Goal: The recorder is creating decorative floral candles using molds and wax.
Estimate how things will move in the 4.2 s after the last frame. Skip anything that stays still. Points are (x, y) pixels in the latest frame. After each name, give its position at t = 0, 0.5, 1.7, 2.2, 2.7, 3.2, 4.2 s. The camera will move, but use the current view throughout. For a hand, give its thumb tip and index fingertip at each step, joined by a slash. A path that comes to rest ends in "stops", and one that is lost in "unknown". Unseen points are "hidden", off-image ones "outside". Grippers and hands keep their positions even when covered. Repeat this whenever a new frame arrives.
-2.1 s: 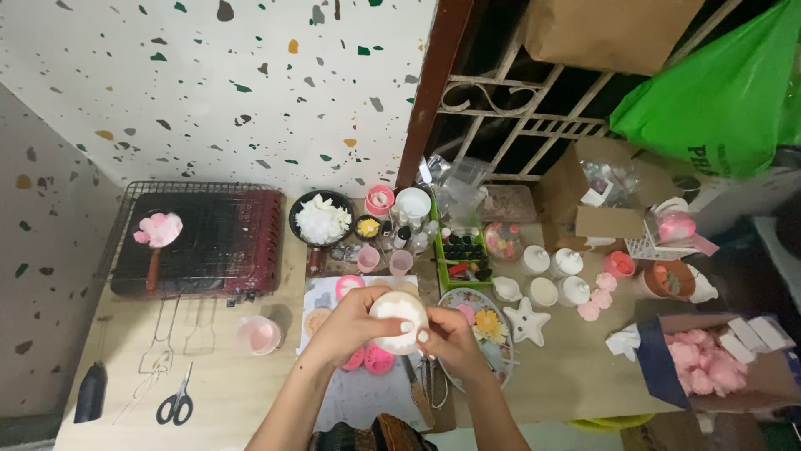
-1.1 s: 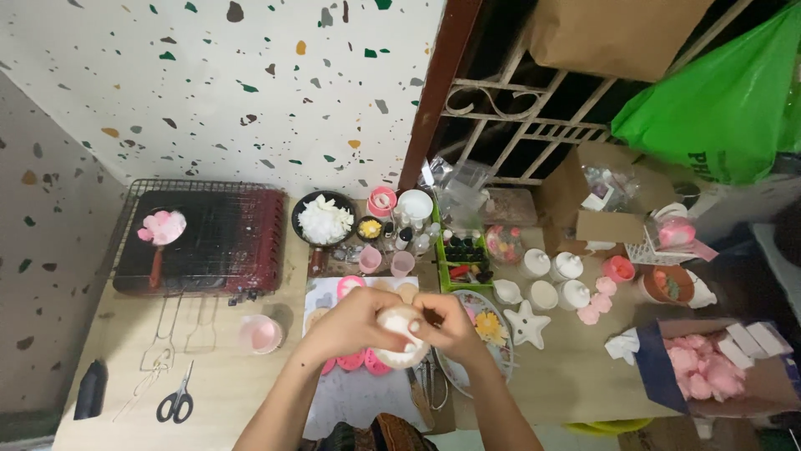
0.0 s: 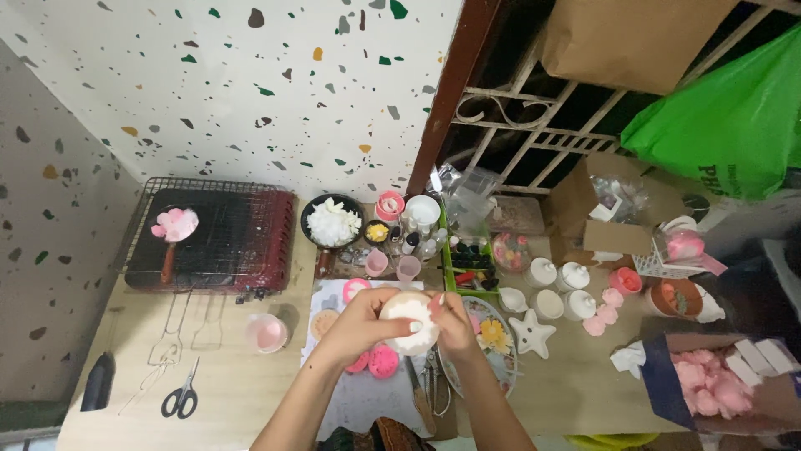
beige silicone flower mold: (408, 322) (402, 312) (390, 302) (389, 300) (392, 305) (394, 304) (395, 313)
white wax daisy with yellow center: (408, 321) (402, 309) (390, 301) (389, 299) (390, 304) (393, 301) (401, 311)
left hand: (412, 328)/(419, 309) (407, 313)/(409, 296) (392, 300)/(394, 287) (390, 296)/(395, 291) (382, 297)/(396, 295) (380, 287)/(392, 285) (373, 296)/(385, 297)
right hand: (434, 306)/(413, 302) (416, 310)/(409, 307) (407, 307)/(403, 305) (412, 303)/(403, 307) (413, 316)/(402, 316) (384, 324)/(412, 286) (392, 334)/(437, 269)

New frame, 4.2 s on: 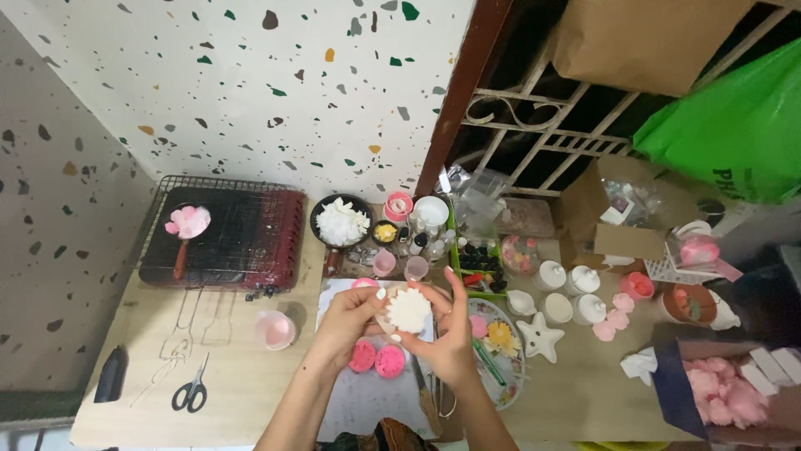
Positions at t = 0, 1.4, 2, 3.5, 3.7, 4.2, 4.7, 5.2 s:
beige silicone flower mold: (402, 312) (414, 311) (409, 361) (395, 340) (391, 341) (381, 345) (348, 364) (335, 366)
white wax daisy with yellow center: (408, 309) (471, 303) (447, 305) (433, 297) (434, 304) (427, 315) (465, 320) (487, 323)
left hand: (381, 295)/(392, 296) (389, 298)/(398, 297) (429, 306)/(434, 299) (420, 295)/(426, 293) (421, 297)/(427, 297) (412, 303)/(413, 316) (342, 334)/(353, 348) (320, 352)/(333, 350)
right hand: (399, 332)/(445, 269) (467, 314)/(465, 290) (452, 327)/(474, 263) (463, 309)/(451, 294) (429, 334)/(447, 277) (419, 339)/(439, 291) (418, 371)/(417, 371) (477, 332)/(498, 316)

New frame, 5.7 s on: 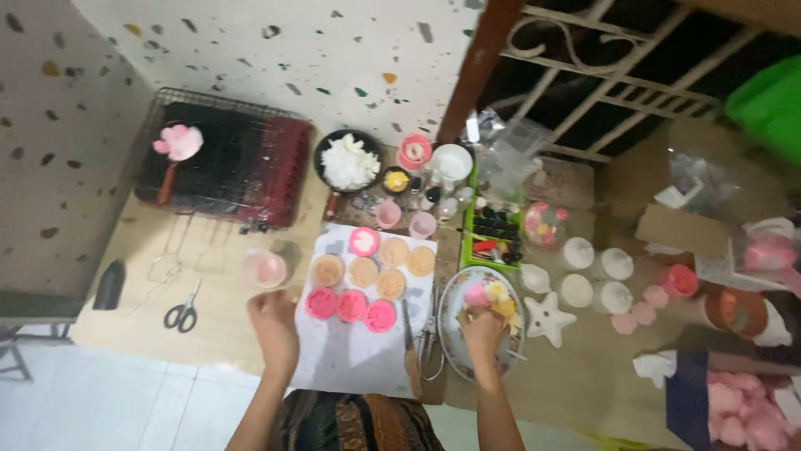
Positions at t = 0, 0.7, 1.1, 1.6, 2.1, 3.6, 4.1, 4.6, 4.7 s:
beige silicone flower mold: (324, 312) (319, 310) (358, 247) (368, 239) (353, 237) stops
pink silicone flower mold: (363, 241) (357, 244) (388, 248) (398, 260) (371, 244) (362, 309) (364, 325) (380, 272) (381, 275)
white wax daisy with yellow center: (363, 241) (360, 245) (390, 250) (400, 262) (377, 245) (371, 306) (374, 324) (387, 271) (389, 274)
left hand: (285, 301)/(277, 288) (306, 301)/(308, 305) (348, 240)/(355, 244) (361, 238)/(364, 246) (378, 247)/(384, 237) (376, 312)/(393, 293) (377, 326)/(398, 303) (399, 276)/(404, 249) (398, 274)/(398, 250)
right hand: (465, 312)/(470, 309) (361, 249)/(378, 235) (398, 257)/(412, 254) (416, 275)/(417, 273) (409, 258)/(410, 253) (414, 322)/(405, 310) (422, 314)/(409, 301) (473, 278)/(437, 268) (452, 293)/(425, 274)

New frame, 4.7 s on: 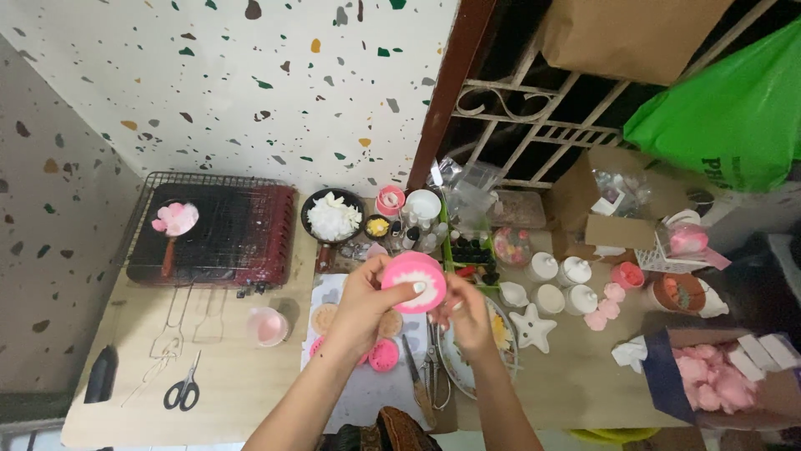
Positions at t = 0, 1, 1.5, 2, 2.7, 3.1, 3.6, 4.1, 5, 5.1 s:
pink silicone flower mold: (413, 283) (412, 304) (416, 300) (413, 289) (414, 300) (416, 306) (419, 291) (421, 294) stops
white wax daisy with yellow center: (414, 286) (414, 304) (416, 300) (413, 289) (414, 302) (414, 306) (417, 294) (421, 296) stops
left hand: (416, 290)/(411, 272) (422, 311)/(428, 289) (422, 305)/(430, 287) (418, 289)/(421, 277) (416, 301)/(418, 298) (414, 302)/(423, 298) (408, 279)/(418, 281) (402, 276)/(416, 281) (403, 279)/(407, 263) (400, 279)/(406, 263)
right hand: (462, 298)/(434, 290) (447, 307)/(430, 304) (442, 312)/(427, 297) (437, 308)/(432, 302) (433, 321)/(432, 313) (441, 326)/(429, 307) (404, 315)/(448, 283) (405, 314)/(464, 272) (406, 317)/(460, 275) (406, 320)/(457, 280)

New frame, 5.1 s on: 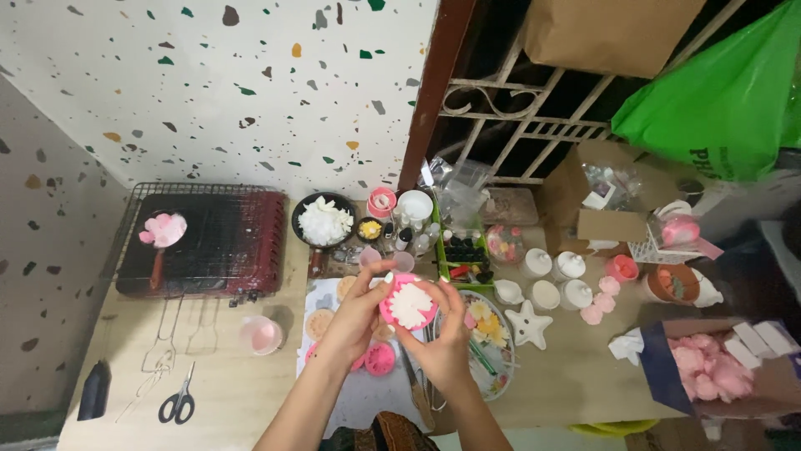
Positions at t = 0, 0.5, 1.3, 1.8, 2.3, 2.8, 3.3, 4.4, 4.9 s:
pink silicone flower mold: (408, 302) (408, 306) (377, 314) (351, 347) (331, 345) (313, 305) stops
white wax daisy with yellow center: (409, 304) (411, 308) (466, 298) (513, 317) (496, 340) (509, 365) hidden (483, 355) (483, 355)
left hand: (390, 282)/(396, 266) (391, 288)/(398, 283) (362, 302)/(365, 301) (345, 335)/(343, 334) (317, 344)/(322, 341) (300, 297)/(297, 292) (326, 308)/(308, 296) outside unknown
right hand: (396, 324)/(447, 282) (399, 329)/(429, 278) (500, 307)/(460, 281) (523, 317)/(518, 311) (505, 345)/(509, 342) (518, 368)/(522, 365) (495, 348)/(499, 345) (348, 313)/(343, 301) (342, 321)/(346, 306)

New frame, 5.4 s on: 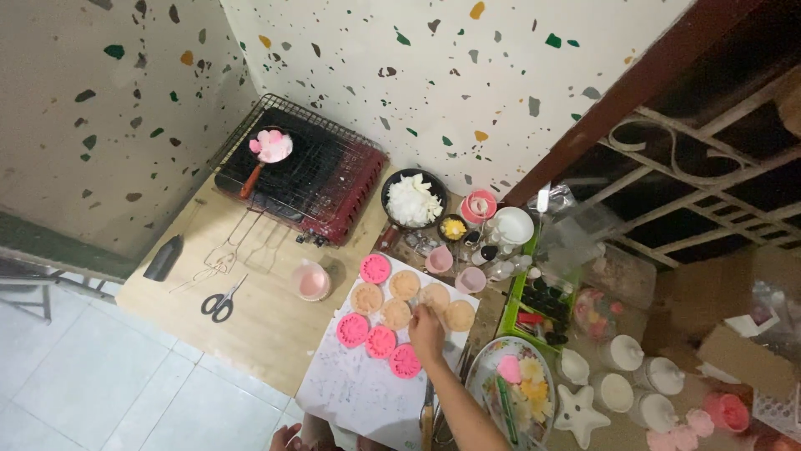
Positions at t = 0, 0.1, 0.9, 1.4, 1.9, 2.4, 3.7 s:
left hand: (283, 421)/(300, 421) (288, 420)/(305, 421) (292, 419)/(309, 418) (298, 416)/(313, 418) (301, 406)/(317, 407) (393, 394)/(395, 360) (258, 181)/(256, 181)
right hand: (412, 317)/(416, 312) (418, 320)/(424, 319) (431, 320)/(441, 306) (419, 323)/(427, 311) (424, 320)/(427, 327) (389, 361)/(365, 362) (379, 273)/(385, 268)

